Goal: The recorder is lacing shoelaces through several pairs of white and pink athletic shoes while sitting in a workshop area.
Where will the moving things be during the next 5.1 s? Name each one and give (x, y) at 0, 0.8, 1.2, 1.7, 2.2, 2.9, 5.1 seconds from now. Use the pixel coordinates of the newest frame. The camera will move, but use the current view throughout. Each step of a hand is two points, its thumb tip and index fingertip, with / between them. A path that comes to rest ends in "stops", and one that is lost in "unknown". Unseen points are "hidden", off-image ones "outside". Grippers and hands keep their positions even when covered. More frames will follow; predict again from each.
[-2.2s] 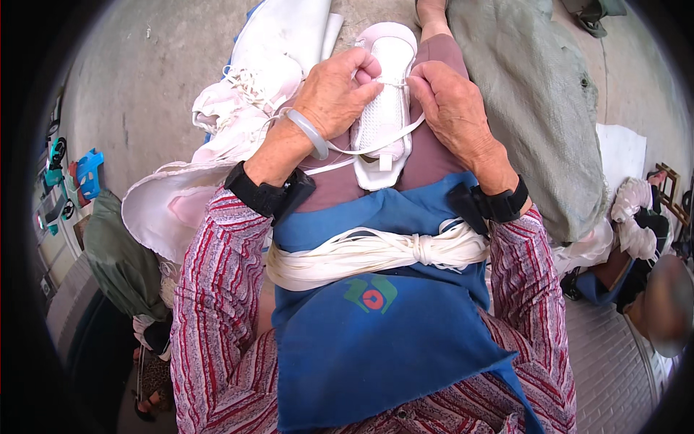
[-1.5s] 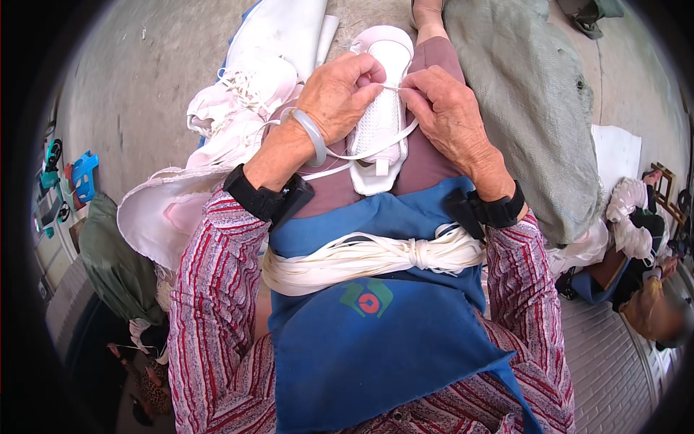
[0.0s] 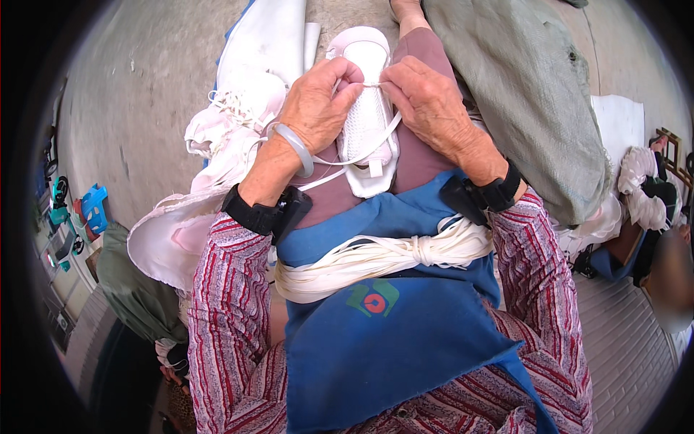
white and pink athletic shoe: (367, 111) (362, 113) (362, 111) (342, 119) (369, 90) (365, 99) (366, 104)
flat white shoelace: (371, 85) (363, 84) (353, 87) (299, 151) (289, 146) (335, 136) hidden
left hand: (356, 88)/(353, 82) (354, 87)/(349, 80) (349, 97)/(343, 84) (330, 77)/(325, 80) (265, 106)/(257, 114) (311, 118)/(319, 116) unknown
right hand: (385, 88)/(389, 81) (381, 85)/(381, 83) (374, 87)/(368, 76) (359, 89)/(362, 73) (325, 112)/(325, 101) (333, 194)/(328, 188) (396, 108)/(396, 94)

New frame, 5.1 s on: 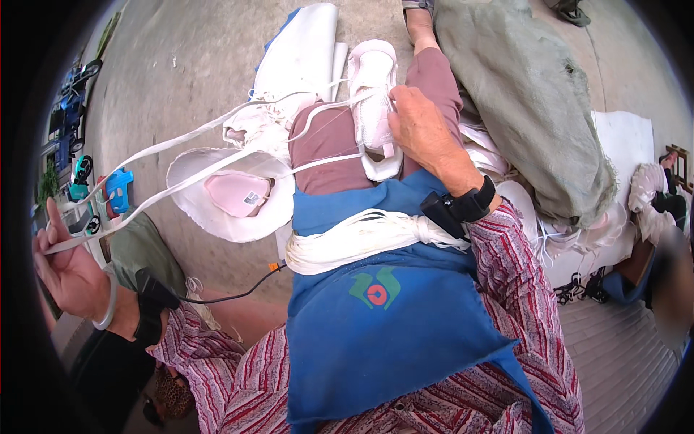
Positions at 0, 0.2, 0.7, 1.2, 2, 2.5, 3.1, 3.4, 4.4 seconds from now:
flat white shoelace: hidden (294, 125) (329, 106) (367, 91) (371, 89) (378, 87) (375, 90) stops
right hand: (398, 110)/(398, 98) (404, 96)/(405, 84) (386, 114)/(384, 92) unknown

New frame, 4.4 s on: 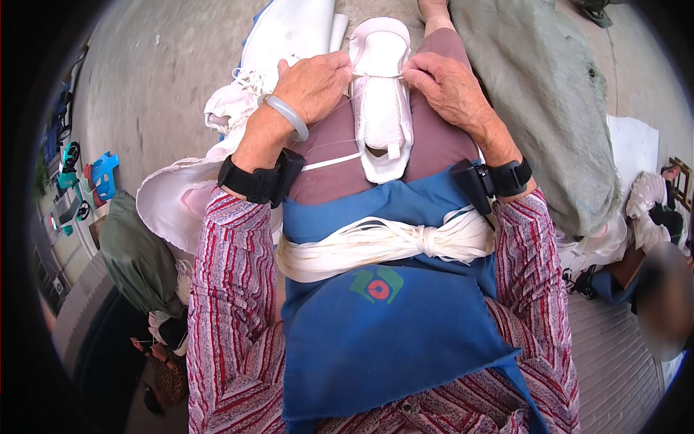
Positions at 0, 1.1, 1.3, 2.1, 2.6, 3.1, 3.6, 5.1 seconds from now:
white and pink athletic shoe: (381, 100) (387, 101) (385, 101) (389, 98) (386, 98) (394, 103) (396, 105) (386, 99)
flat white shoelace: (380, 76) (384, 79) (382, 78) (389, 75) (402, 68) (407, 67) (407, 71) (432, 72)
left hand: (348, 72)/(341, 77) (359, 72)/(349, 76) (358, 69)/(351, 74) (362, 93)/(353, 77) (361, 85)/(360, 70) (394, 81)/(378, 75) (395, 87)/(386, 83) (363, 96)/(363, 74)
right hand: (408, 72)/(410, 73) (411, 75)/(412, 80) (408, 74)/(409, 75) (400, 102)/(421, 80) (408, 91)/(417, 83) (411, 90)/(415, 81) (409, 92)/(410, 84) (380, 83)/(395, 78)

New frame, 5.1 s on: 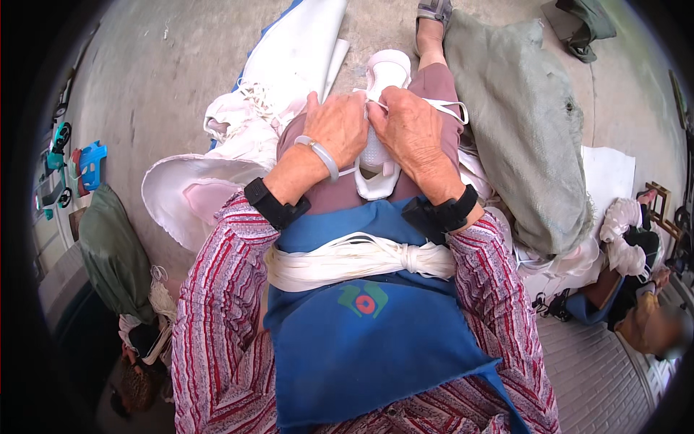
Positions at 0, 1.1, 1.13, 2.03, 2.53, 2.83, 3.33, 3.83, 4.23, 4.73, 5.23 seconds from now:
flat white shoelace: (423, 103) (398, 99) (392, 100) (486, 151) (452, 146) (404, 116) (390, 119) (390, 130) (396, 147) (354, 168) (381, 155)
left hand: (358, 120)/(360, 99) (373, 84)/(364, 57) (376, 75)/(364, 51) (394, 70)/(379, 65) (369, 86)/(356, 78) (369, 84)/(353, 69) (406, 74)/(376, 61) (385, 62)/(361, 55) (352, 56)/(335, 60) (368, 119)/(382, 134) (264, 71)/(277, 62)
right hand: (375, 109)/(389, 106) (408, 134)/(416, 138) (404, 122)/(410, 123) (654, 270)/(646, 278) (587, 191)/(578, 197) (437, 119)/(439, 113) (402, 127)/(403, 128) (387, 166)/(388, 172) (395, 168)/(403, 170) (354, 224)/(370, 215) (524, 184)/(512, 176)

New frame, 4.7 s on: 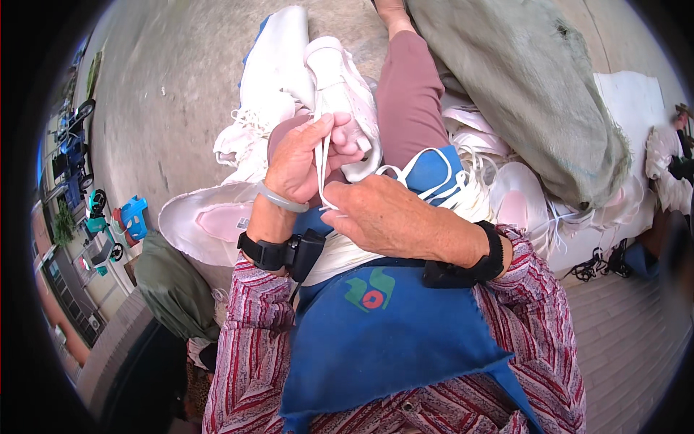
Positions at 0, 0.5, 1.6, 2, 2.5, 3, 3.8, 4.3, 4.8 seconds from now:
flat white shoelace: (322, 163) (342, 143) (359, 148) (369, 137) (362, 133) (356, 131) (248, 160) (325, 93) (371, 92)
left hand: (325, 114)/(349, 121) (225, 109)/(231, 98) (347, 174)/(368, 186) (349, 176)/(374, 191) (378, 181)/(395, 200) (364, 157)/(378, 161) (123, 322)/(121, 310) (173, 159)/(186, 141) (322, 108)/(320, 108)
right hand: (330, 216)/(347, 204) (521, 127)/(504, 121) (444, 124)/(443, 116) (458, 154)/(453, 168) (360, 109)/(354, 122) (369, 94)/(369, 107) (461, 64)/(460, 67) (472, 66)/(472, 69) (483, 75)/(483, 78)

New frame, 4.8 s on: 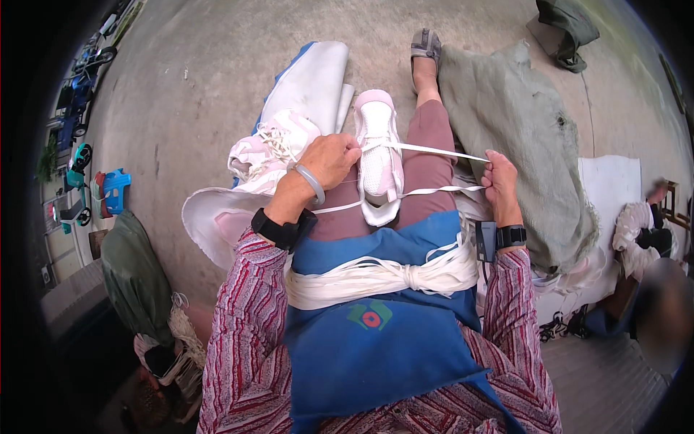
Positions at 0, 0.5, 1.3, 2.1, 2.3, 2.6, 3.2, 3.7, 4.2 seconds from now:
flat white shoelace: (396, 145) (387, 143) (394, 143) (387, 145) (387, 144) (378, 142) stops
left hand: (357, 149)/(352, 147) (332, 128)/(335, 123) (366, 187)/(377, 160) (341, 152)/(346, 144) (349, 152)/(345, 148) (345, 147)/(343, 151) (348, 145)/(346, 147) (352, 143)/(349, 146) (352, 140)/(350, 144)
right hand: (488, 151)/(487, 154) (459, 160)/(460, 154) (397, 178)/(407, 175) (421, 187)/(428, 175) (414, 173)/(416, 167) (409, 147)/(407, 144) stops

